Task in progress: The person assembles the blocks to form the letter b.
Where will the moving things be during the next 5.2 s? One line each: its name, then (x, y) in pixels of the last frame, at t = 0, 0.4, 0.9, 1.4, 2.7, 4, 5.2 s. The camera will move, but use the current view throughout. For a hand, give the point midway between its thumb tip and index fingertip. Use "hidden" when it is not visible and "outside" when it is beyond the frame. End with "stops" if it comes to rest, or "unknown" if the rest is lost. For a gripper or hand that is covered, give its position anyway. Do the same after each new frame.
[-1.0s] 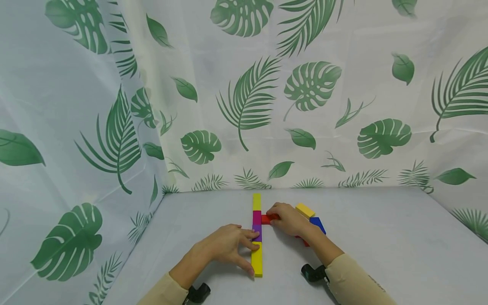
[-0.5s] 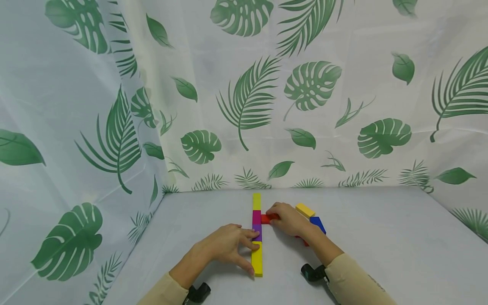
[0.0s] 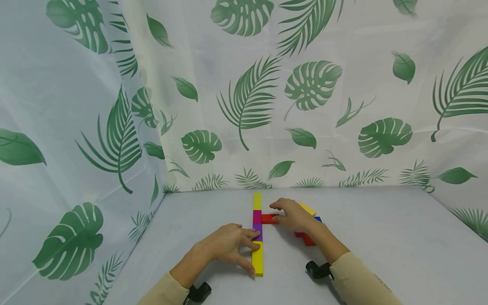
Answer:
magenta block: hidden (304, 231) (304, 231) (304, 231) (300, 231) (295, 223) (291, 223)
right hand: (279, 212) (288, 209) (297, 212) (299, 218) (303, 231) (301, 223) (296, 223)

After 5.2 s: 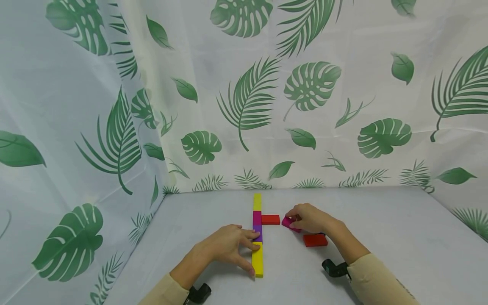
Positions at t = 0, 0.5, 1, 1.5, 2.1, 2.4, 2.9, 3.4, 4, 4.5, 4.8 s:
right hand: (296, 223) (295, 223) (294, 223) (294, 223) (294, 224) (294, 223) (295, 219) (303, 220) (309, 228) (311, 237) (312, 239)

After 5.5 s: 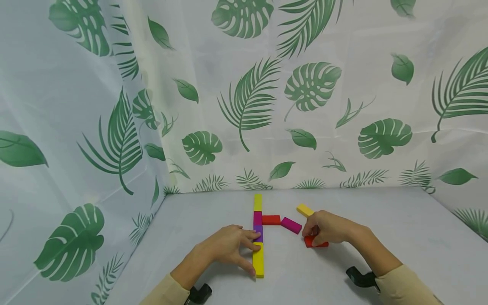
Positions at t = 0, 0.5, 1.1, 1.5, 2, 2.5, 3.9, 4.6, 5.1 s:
red block: (316, 241) (316, 244) (313, 243) (310, 243) (309, 243) (308, 242) stops

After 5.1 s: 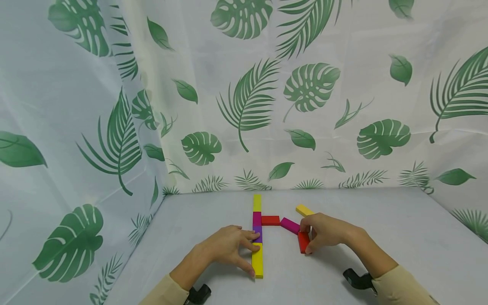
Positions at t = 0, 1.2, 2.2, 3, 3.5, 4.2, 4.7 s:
blue block: hidden (320, 227) (320, 226) (320, 226) (319, 225) (311, 229) (305, 236)
right hand: (310, 243) (316, 224) (323, 228) (323, 227) (322, 227) (315, 230) (308, 238)

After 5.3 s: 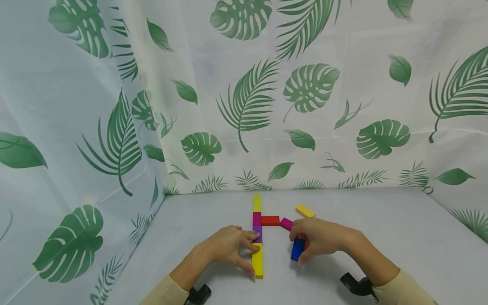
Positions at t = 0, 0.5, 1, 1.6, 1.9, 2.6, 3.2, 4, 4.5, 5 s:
blue block: (297, 249) (296, 258) (295, 263) stops
right hand: (301, 253) (300, 262) (299, 267) (300, 267) (301, 268) (300, 269) (301, 269) (299, 266) stops

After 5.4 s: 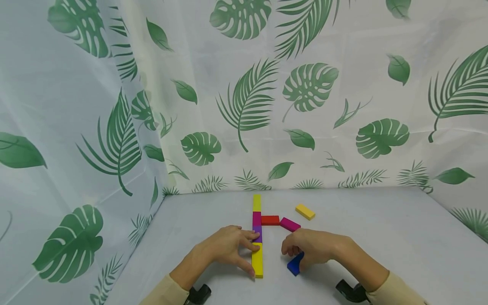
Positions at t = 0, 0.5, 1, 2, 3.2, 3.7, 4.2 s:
right hand: (298, 263) (298, 261) (294, 235) (304, 216) (308, 210) stops

